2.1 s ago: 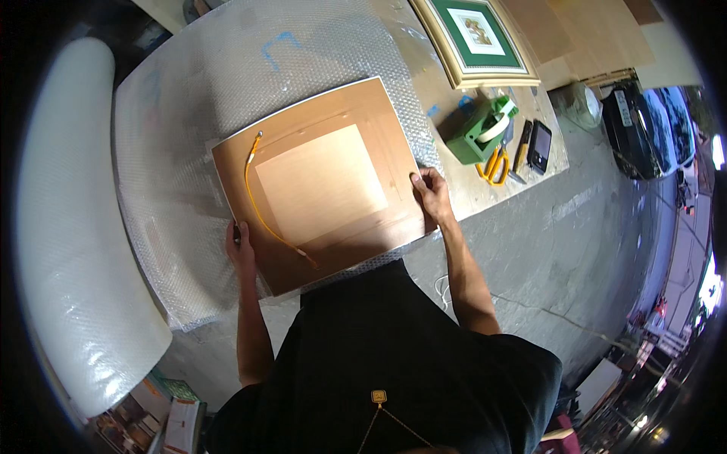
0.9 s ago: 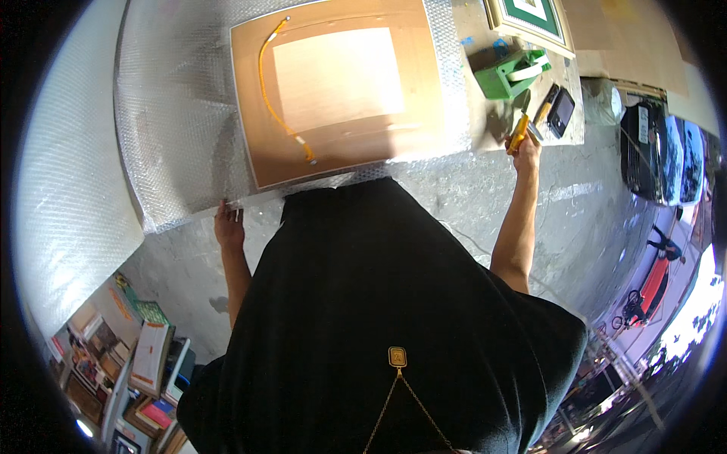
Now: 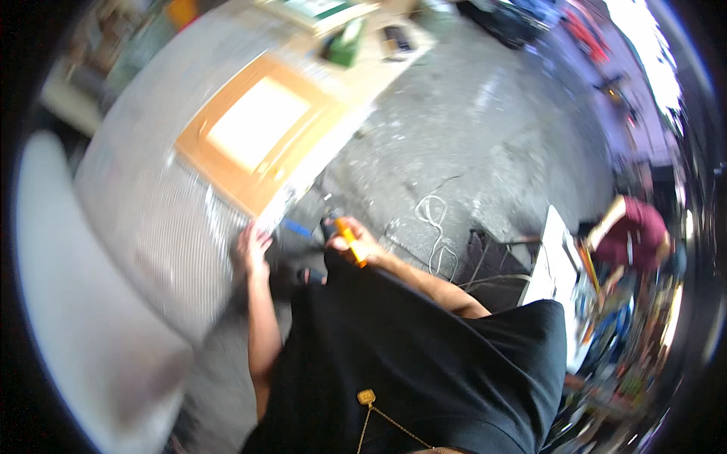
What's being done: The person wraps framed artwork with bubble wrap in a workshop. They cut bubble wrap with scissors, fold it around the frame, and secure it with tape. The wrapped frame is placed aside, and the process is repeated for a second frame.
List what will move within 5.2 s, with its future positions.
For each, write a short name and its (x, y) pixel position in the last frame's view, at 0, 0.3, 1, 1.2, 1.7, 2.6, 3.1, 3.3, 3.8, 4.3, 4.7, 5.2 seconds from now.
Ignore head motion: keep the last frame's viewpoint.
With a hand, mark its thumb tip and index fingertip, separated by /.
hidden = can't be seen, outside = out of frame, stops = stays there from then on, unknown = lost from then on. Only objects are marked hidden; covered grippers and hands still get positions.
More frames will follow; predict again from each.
yellow-handled scissors: (346, 238) (350, 224) (335, 250) (317, 271) (284, 285) (258, 270) (224, 245) (206, 225) (148, 166) (119, 130) (105, 113) (107, 170)
sheet of bubble wrap: (182, 193) (197, 90) (200, 201) (211, 210) (223, 196) (211, 185) (190, 168) (174, 122) (183, 111) (196, 104) (194, 95) (199, 99)
left hand: (251, 224)/(252, 224) (245, 207)/(240, 217) (254, 262)/(264, 268) (243, 262)/(249, 263) (242, 264)/(246, 266) (244, 272)/(248, 272) (240, 283)/(246, 289) (246, 283)/(254, 288) (266, 291)/(269, 294) (266, 283)/(268, 290) (239, 265)/(244, 274) (238, 271)/(243, 280)
right hand: (333, 244)/(333, 225) (338, 230)/(339, 216) (332, 258)/(328, 256) (314, 277)/(310, 275) (274, 291)/(277, 284) (247, 274)/(259, 274) (211, 246)/(228, 253) (190, 225)/(207, 231) (133, 164)/(153, 175) (107, 128)/(121, 139) (96, 112)/(106, 121) (107, 176)/(108, 169)

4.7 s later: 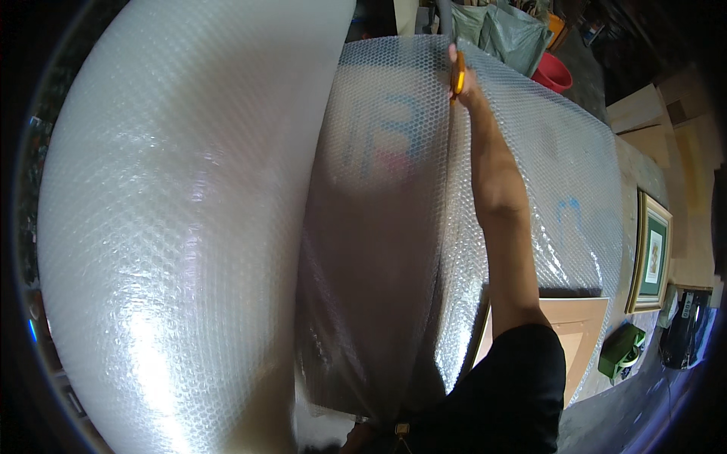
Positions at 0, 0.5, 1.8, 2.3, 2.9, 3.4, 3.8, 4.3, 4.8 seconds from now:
picture frame with brown backing and yellow cord: (568, 335) (568, 335) (535, 363) (540, 378) (546, 281) (546, 281) (546, 281) (539, 303) (540, 295)
yellow-handled scissors: (457, 62) (414, 197) (391, 312) stops
sheet of bubble wrap: (545, 216) (544, 231) (544, 231) (544, 231) (533, 278) (526, 288) (527, 325) (506, 389) (496, 387)
left hand: (392, 381)/(384, 381) (386, 385)/(378, 384) (470, 365)/(455, 346) (452, 387)/(436, 378) (431, 329)/(408, 321) (429, 342)/(420, 335) (408, 384)/(404, 382) (458, 398)/(457, 387) (449, 407)/(458, 394)
right hand: (452, 47)/(444, 67) (404, 202)/(412, 185) (575, 363)/(584, 358) (574, 372)/(570, 374) (586, 321)/(596, 316) (580, 327)/(582, 324) (571, 368)/(572, 367) (486, 385)/(487, 377) (474, 383)/(476, 376)

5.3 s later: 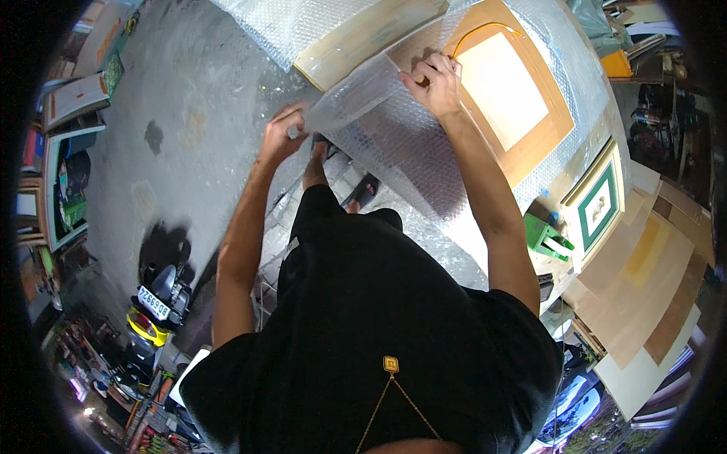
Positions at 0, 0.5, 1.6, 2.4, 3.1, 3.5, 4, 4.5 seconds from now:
picture frame with brown backing and yellow cord: (498, 93) (499, 95) (501, 97) (493, 100) (504, 110) (500, 106) (491, 109) (475, 103)
sheet of bubble wrap: (403, 131) (394, 130) (391, 134) (456, 46) (474, 58) (465, 72) (460, 80) (447, 85)
left hand: (302, 126)/(299, 121) (292, 140)/(291, 134) (292, 141)/(300, 144) (414, 45)/(443, 63) (469, 15)/(467, 25) (469, 20)/(457, 24) (465, 23)/(457, 13) (457, 13)/(451, 10)
right hand: (403, 78)/(416, 76) (406, 79)/(420, 77) (410, 85)/(422, 75) (472, 56)/(461, 42) (471, 53)/(475, 46) (471, 41)/(480, 40) (476, 36)/(479, 30) (474, 35)/(479, 28)

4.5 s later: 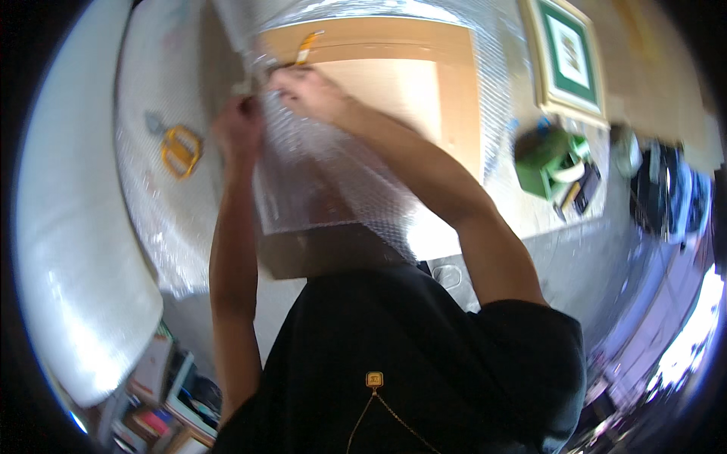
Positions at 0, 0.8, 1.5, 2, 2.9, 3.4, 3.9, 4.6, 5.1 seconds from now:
picture frame with brown backing and yellow cord: (369, 125) (371, 112) (371, 112) (371, 112) (394, 100) (383, 108) (358, 116) (350, 105) (353, 96)
sheet of bubble wrap: (329, 176) (339, 170) (325, 169) (339, 178) (325, 165) (325, 164) (338, 176) (383, 210) (383, 211)
piece of masking tape: hidden hidden hidden (514, 191) (259, 100) (260, 104) (251, 101) hidden hidden
left hand: (252, 97)/(247, 99) (238, 91)/(239, 95) (225, 96)/(226, 100) (235, 95)/(238, 99) (253, 104)/(257, 98) (268, 104)/(262, 115) (247, 96)/(231, 96) (440, 195)/(459, 183) (455, 196)/(461, 177)
right hand: (285, 96)/(277, 88) (536, 164)/(578, 178) (550, 178)/(544, 179) (512, 197)/(516, 188) (267, 104)/(262, 96) (258, 107)/(238, 79) (407, 104)/(412, 89) (440, 198)/(446, 190) (447, 222)/(456, 228)

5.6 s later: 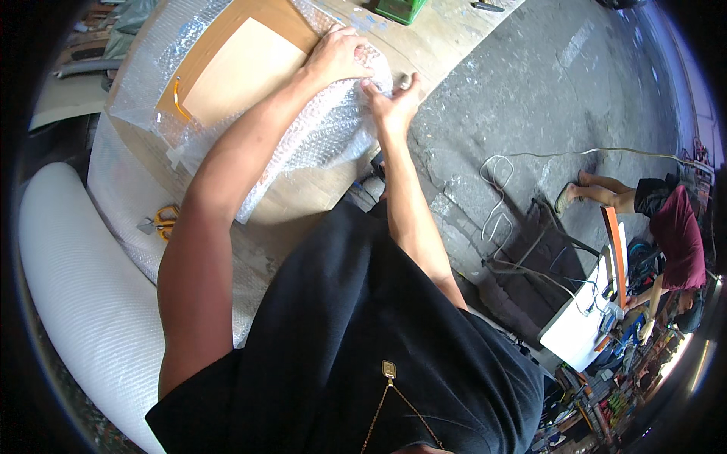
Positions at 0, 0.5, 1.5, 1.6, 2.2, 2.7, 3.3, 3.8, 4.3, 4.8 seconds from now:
picture frame with brown backing and yellow cord: (250, 85) (252, 86) (255, 84) (253, 83) (268, 106) (273, 102) (274, 107) (275, 101) (267, 102) (267, 98)
sheet of bubble wrap: (318, 131) (321, 140) (316, 141) (312, 132) (287, 118) (294, 109) (305, 118) (306, 107) (298, 104) (293, 109)
piece of masking tape: hidden hidden hidden hidden hidden hidden hidden hidden (392, 27) (303, 0)
left hand: (368, 70)/(353, 51) (364, 73)/(362, 47) (366, 68)/(368, 43) (368, 64)/(365, 33) (295, 28)/(300, 16) (288, 3)/(289, 2) (302, 11)/(292, 5) (298, 9)/(290, 8) stops
right hand: (364, 86)/(417, 76) (365, 120)/(384, 105) (325, 182)/(353, 146) (321, 167)/(322, 142) (274, 17)/(268, 10) (292, 2)/outside (302, 11)/(302, 8) outside (394, 20)/(392, 24) (302, 6)/(305, 8)

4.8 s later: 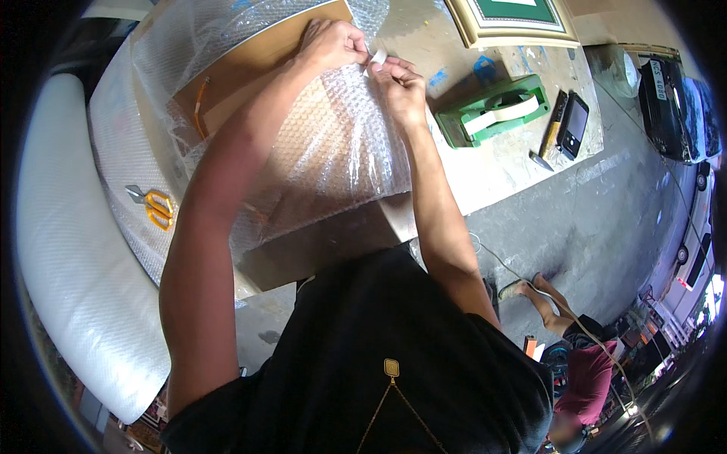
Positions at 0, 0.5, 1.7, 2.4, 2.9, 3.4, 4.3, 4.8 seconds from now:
picture frame with brown backing and yellow cord: (293, 119) (293, 125) (294, 119) (319, 201) (320, 197) (327, 195) (329, 191) (324, 211)
sheet of bubble wrap: (312, 148) (316, 152) (301, 142) (321, 212) (329, 219) (331, 230) (339, 210) (332, 218)
piece of masking tape: hidden hidden hidden hidden (443, 115) (280, 299) hidden hidden
left hand: (364, 57)/(358, 50) (365, 76)/(359, 58) (209, 193)/(218, 201) (227, 264)/(245, 256) (261, 300)/(266, 293) (298, 298)/(298, 292) (291, 274)/(299, 263) (268, 288)/(281, 283)
right hand: (373, 67)/(375, 66) (374, 66)/(379, 66) (380, 51)/(378, 42) (474, 142)/(470, 140) (451, 110)/(460, 101) (292, 299)/(284, 300) (294, 293)/(275, 299) (485, 105)/(490, 107)

